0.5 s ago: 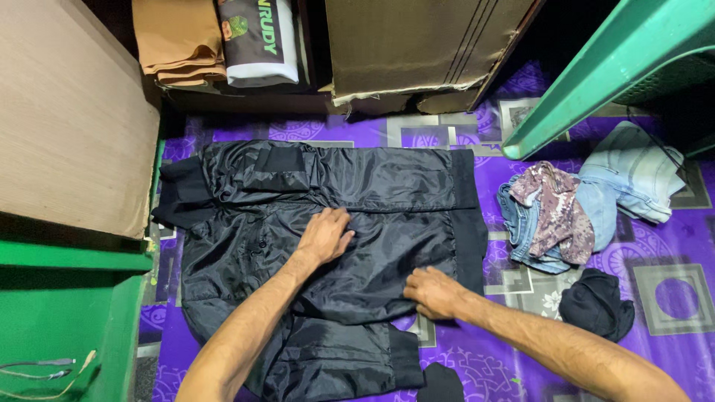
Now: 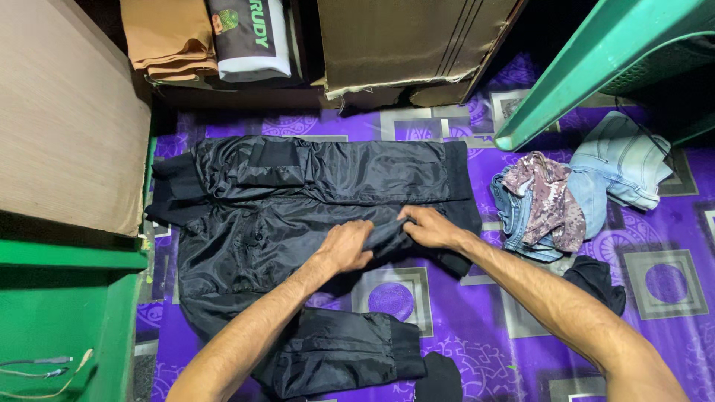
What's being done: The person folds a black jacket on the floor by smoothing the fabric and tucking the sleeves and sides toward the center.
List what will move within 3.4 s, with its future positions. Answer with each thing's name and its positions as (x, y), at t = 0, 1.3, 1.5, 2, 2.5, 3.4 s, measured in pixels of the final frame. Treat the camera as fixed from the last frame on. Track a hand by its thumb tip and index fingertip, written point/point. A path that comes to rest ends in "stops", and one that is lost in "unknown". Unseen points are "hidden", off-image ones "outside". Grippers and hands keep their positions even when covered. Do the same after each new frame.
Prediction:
black bomber jacket: (307, 234) (312, 210) (314, 200) stops
left hand: (373, 256)/(369, 230) (391, 172)/(388, 162) (392, 165)/(387, 153) (393, 164)/(388, 153) (385, 174)/(381, 166) (388, 173)/(378, 164)
right hand: (404, 228)/(400, 222) (453, 164)/(460, 158) (451, 156)/(462, 154) (447, 155)/(464, 150) (454, 168)/(465, 166) (416, 198)/(431, 166)

